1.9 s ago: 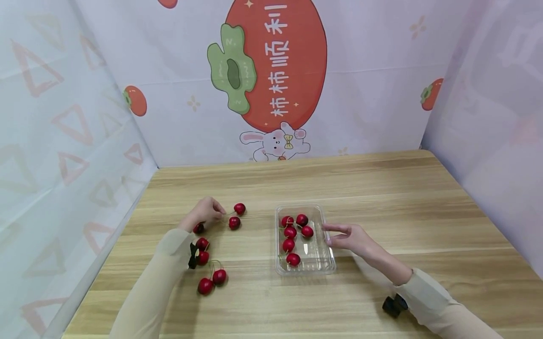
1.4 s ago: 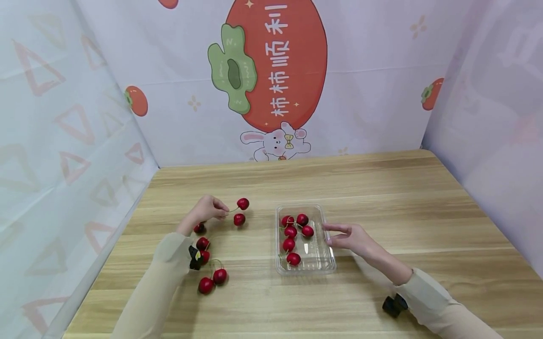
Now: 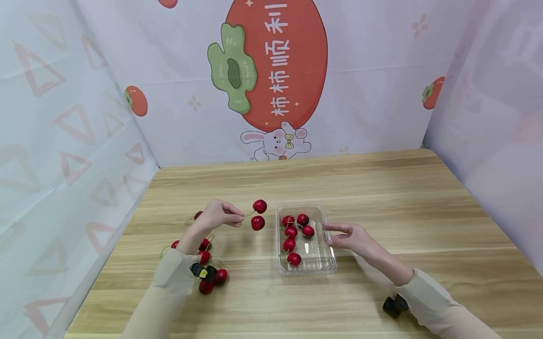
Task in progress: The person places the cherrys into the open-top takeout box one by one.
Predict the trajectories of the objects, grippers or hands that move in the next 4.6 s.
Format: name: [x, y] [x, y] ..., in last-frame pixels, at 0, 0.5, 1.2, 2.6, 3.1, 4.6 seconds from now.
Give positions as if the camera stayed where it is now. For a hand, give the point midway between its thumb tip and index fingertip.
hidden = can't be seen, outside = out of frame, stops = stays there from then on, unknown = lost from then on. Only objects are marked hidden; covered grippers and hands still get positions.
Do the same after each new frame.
pair of red cherries: [259, 215] [270, 219] [284, 229] [300, 243] [303, 246] [308, 252]
left hand: [243, 219] [254, 224] [269, 230] [287, 244] [290, 246] [287, 241]

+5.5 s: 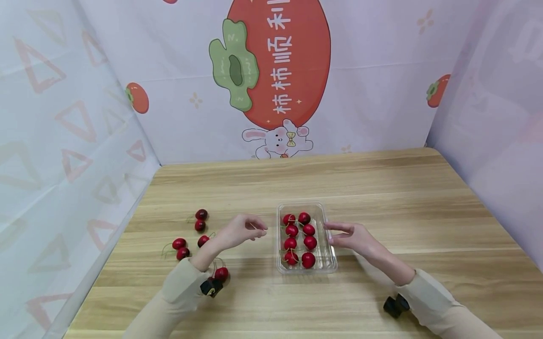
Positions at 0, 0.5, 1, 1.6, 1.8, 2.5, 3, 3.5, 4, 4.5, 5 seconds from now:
pair of red cherries: [204, 242] [204, 242] [204, 242] [204, 242] [204, 242] [204, 242] [204, 250] [205, 252] [214, 248] [221, 241] [232, 236]
left hand: [266, 233] [245, 230] [225, 232] [212, 234] [211, 234] [212, 235] [213, 237] [210, 238] [210, 236] [215, 231] [225, 227]

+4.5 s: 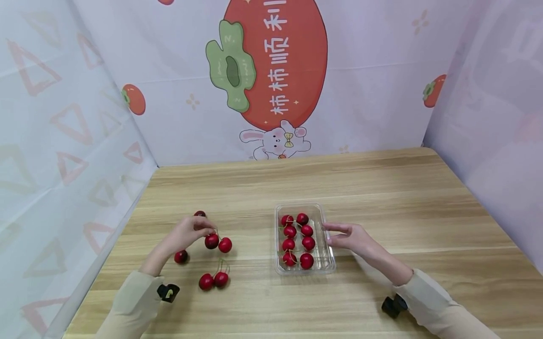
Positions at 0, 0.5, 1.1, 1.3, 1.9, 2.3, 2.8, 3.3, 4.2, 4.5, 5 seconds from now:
pair of red cherries: [218, 243] [230, 238] [251, 235] [259, 233] [278, 233] [288, 232] [293, 232] [296, 234] stops
left hand: [213, 233] [223, 229] [242, 225] [250, 223] [269, 222] [281, 223] [287, 225] [290, 230] [293, 234] [290, 231] [281, 228]

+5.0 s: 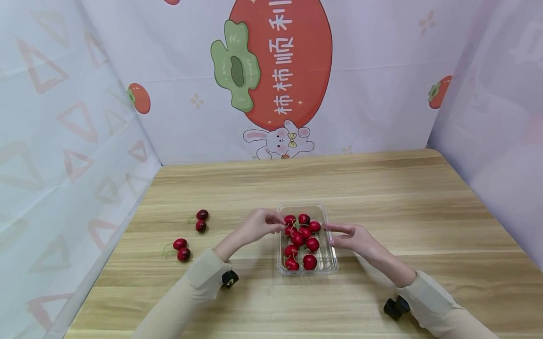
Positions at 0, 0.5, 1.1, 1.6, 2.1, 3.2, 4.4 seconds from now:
left hand: [284, 227] [271, 226] [248, 226] [225, 227] [208, 223] [188, 217] [187, 225]

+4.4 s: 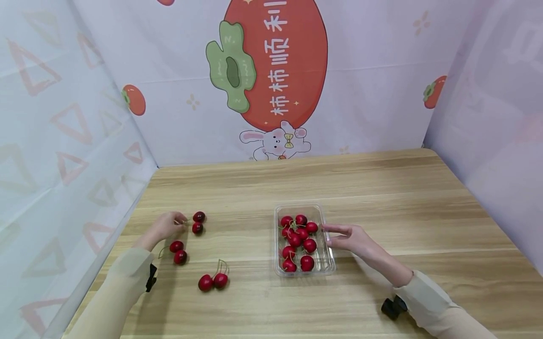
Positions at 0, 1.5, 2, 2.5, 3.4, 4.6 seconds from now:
pair of dark red cherries: [199, 222] [201, 224] [204, 224] [213, 223] [236, 224] [276, 232]
left hand: [183, 227] [185, 226] [187, 224] [197, 222] [220, 223] [261, 228]

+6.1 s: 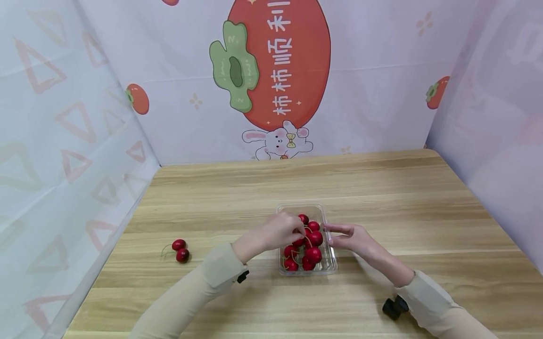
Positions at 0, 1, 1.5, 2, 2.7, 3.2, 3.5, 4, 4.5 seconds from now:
left hand: [305, 239] [309, 243] [297, 239] [283, 237] [256, 238] [238, 242] [230, 248] [224, 256] [224, 260]

